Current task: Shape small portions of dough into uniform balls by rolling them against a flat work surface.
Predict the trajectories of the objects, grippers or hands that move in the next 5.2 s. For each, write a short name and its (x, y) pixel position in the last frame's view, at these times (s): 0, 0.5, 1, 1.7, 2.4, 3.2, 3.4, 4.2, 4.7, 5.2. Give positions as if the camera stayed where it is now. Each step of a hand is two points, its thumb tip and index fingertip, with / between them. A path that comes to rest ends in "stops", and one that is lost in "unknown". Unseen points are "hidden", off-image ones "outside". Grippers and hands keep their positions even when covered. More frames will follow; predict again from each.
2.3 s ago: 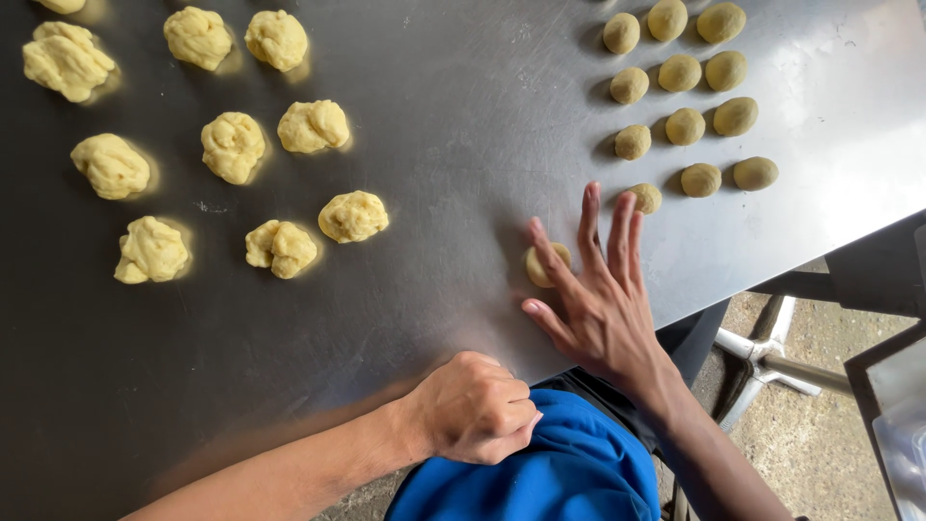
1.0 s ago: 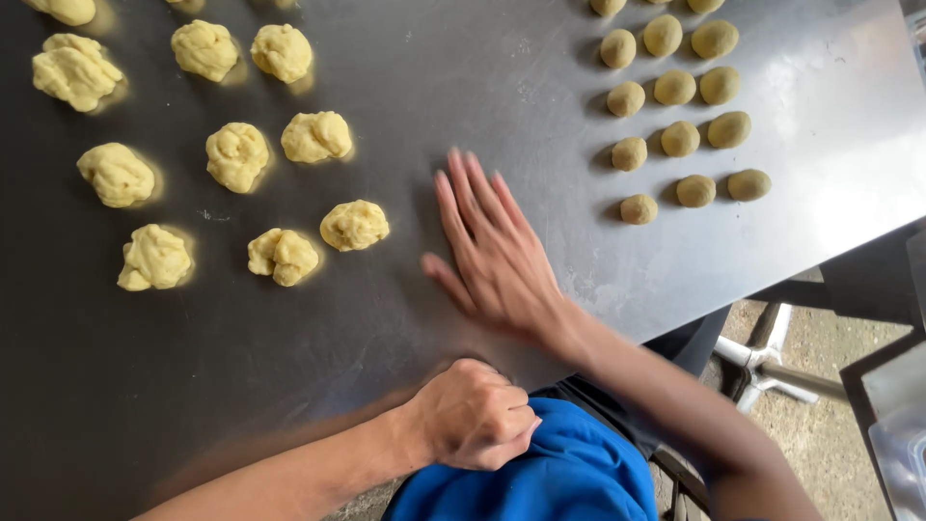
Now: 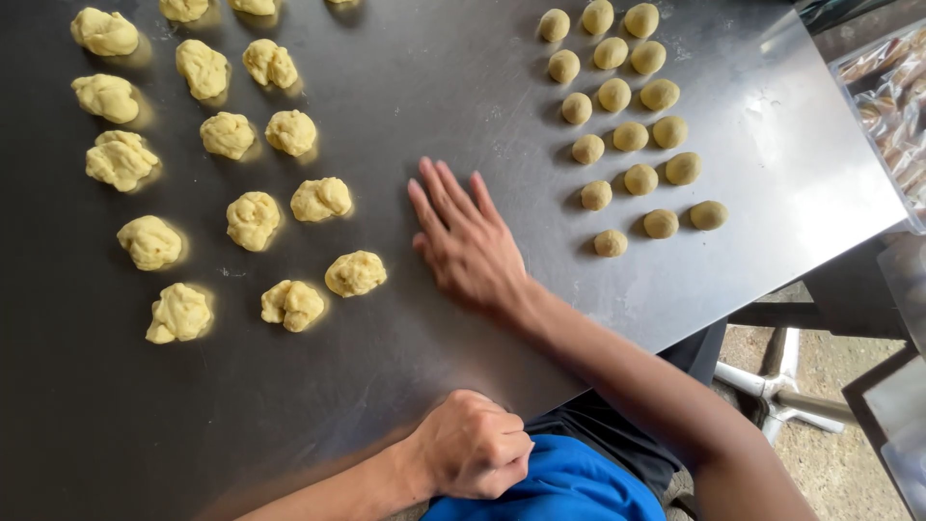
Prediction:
right hand: (417, 236)/(411, 183) (430, 233)/(423, 193) (425, 226)/(419, 183) (487, 285)/(476, 242) (414, 249)/(406, 202) (459, 299)/(446, 256) (441, 210)/(433, 164) (423, 277)/(411, 228) (406, 258)/(391, 211) (422, 208)/(412, 164)

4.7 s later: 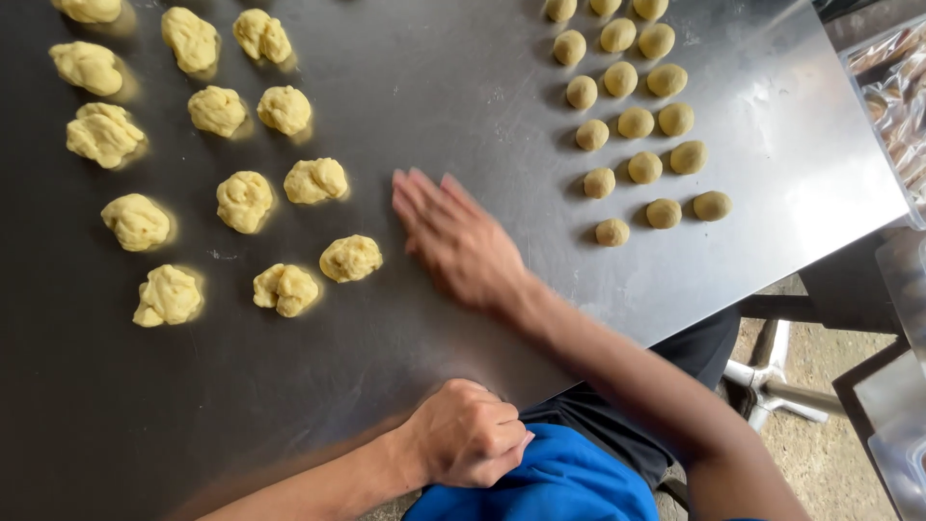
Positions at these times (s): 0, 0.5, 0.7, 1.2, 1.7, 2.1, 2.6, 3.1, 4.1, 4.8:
right hand: (408, 244)/(394, 195) (425, 193)/(416, 146) (504, 231)/(500, 184) (511, 235)/(507, 190) (507, 244)/(501, 198) (483, 187)/(477, 140) (471, 219)/(469, 172) (547, 231)/(526, 199) (525, 277)/(507, 225) (512, 268)/(495, 263)

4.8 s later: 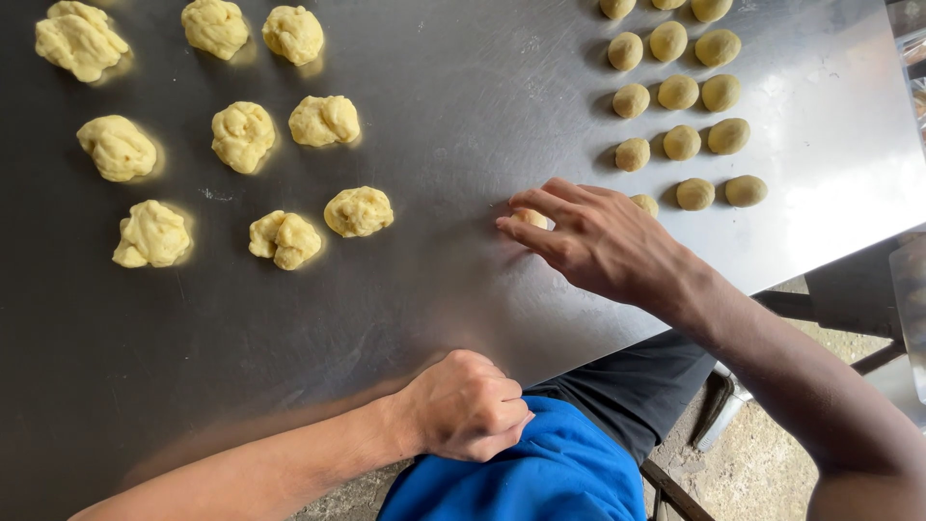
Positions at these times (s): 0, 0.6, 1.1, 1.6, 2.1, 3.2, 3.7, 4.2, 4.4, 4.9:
small smooth dough ball: (531, 220) (536, 223) (538, 227) outside outside outside stops
yellow dough portion: hidden hidden hidden hidden hidden hidden hidden hidden outside (520, 268)
right hand: (536, 241)/(519, 234) (544, 221)/(519, 231) (544, 219)/(525, 236) outside outside outside unknown

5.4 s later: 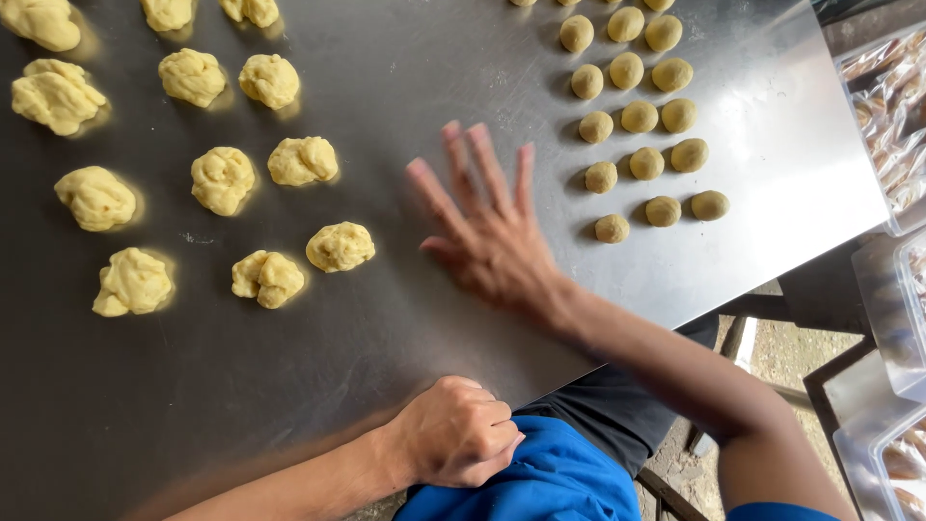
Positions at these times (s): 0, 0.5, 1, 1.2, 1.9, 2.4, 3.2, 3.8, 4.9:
left hand: (516, 447)/(477, 451) (519, 439)/(480, 448) (521, 439)/(483, 448) (520, 443)/(486, 450) (518, 443)/(485, 447) (520, 439)/(484, 447) (511, 430)/(470, 448) stops
right hand: (419, 254)/(413, 178) (426, 274)/(430, 190) (423, 258)/(427, 183) (429, 323)/(425, 244) (402, 260)/(398, 178) (394, 288)/(399, 190) (488, 224)/(507, 142) (420, 289)/(433, 197) (480, 309)/(506, 222)

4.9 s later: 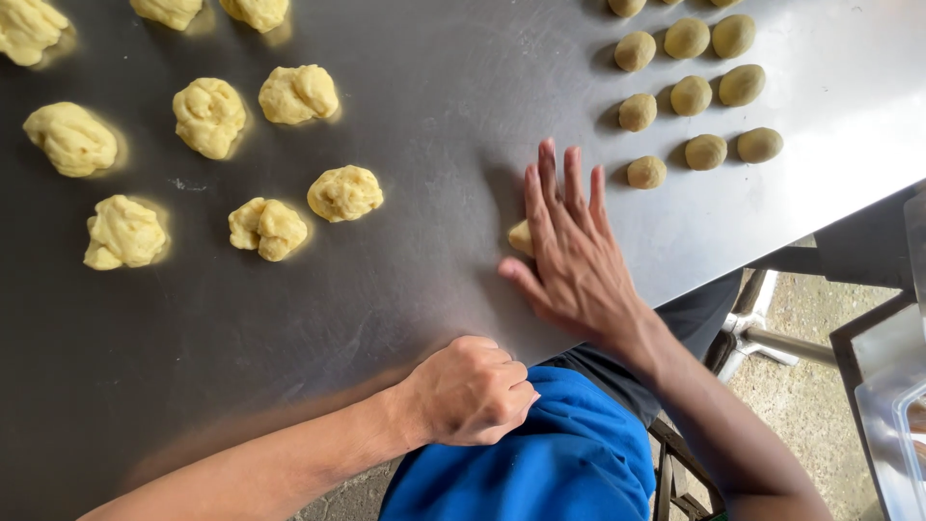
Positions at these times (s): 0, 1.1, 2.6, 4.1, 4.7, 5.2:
yellow dough portion: (525, 237) (509, 170) (536, 238) (512, 191) hidden hidden
right hand: (499, 265)/(528, 168) (500, 141)/(524, 50) (529, 251)/(545, 177) (461, 193)/(494, 74) (468, 184)/(491, 74) (420, 175)/(439, 67)

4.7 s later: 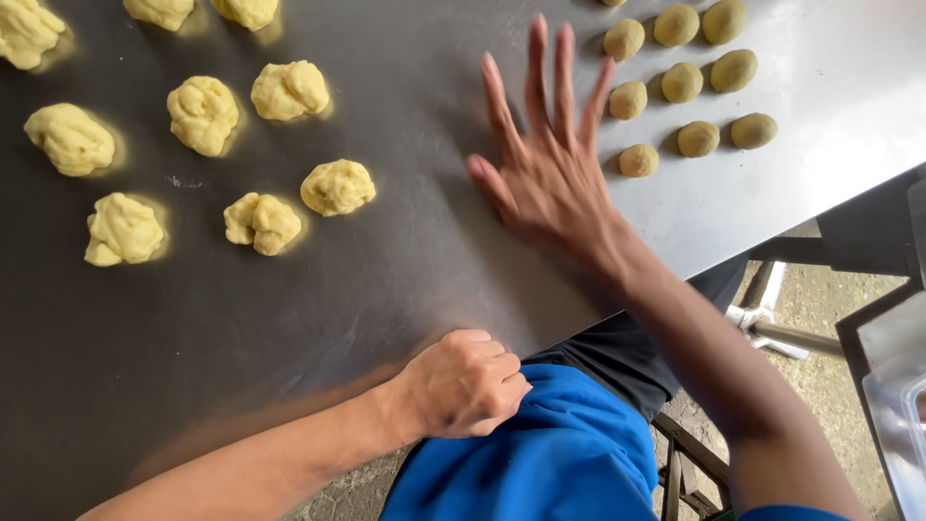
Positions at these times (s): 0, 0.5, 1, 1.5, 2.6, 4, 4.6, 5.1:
right hand: (461, 173)/(483, 63) (415, 166)/(431, 58) (549, 218)/(547, 148) (559, 225)/(545, 209) (460, 246)/(468, 143) (440, 218)/(431, 162) (456, 155)/(447, 106) (501, 183)/(493, 131)

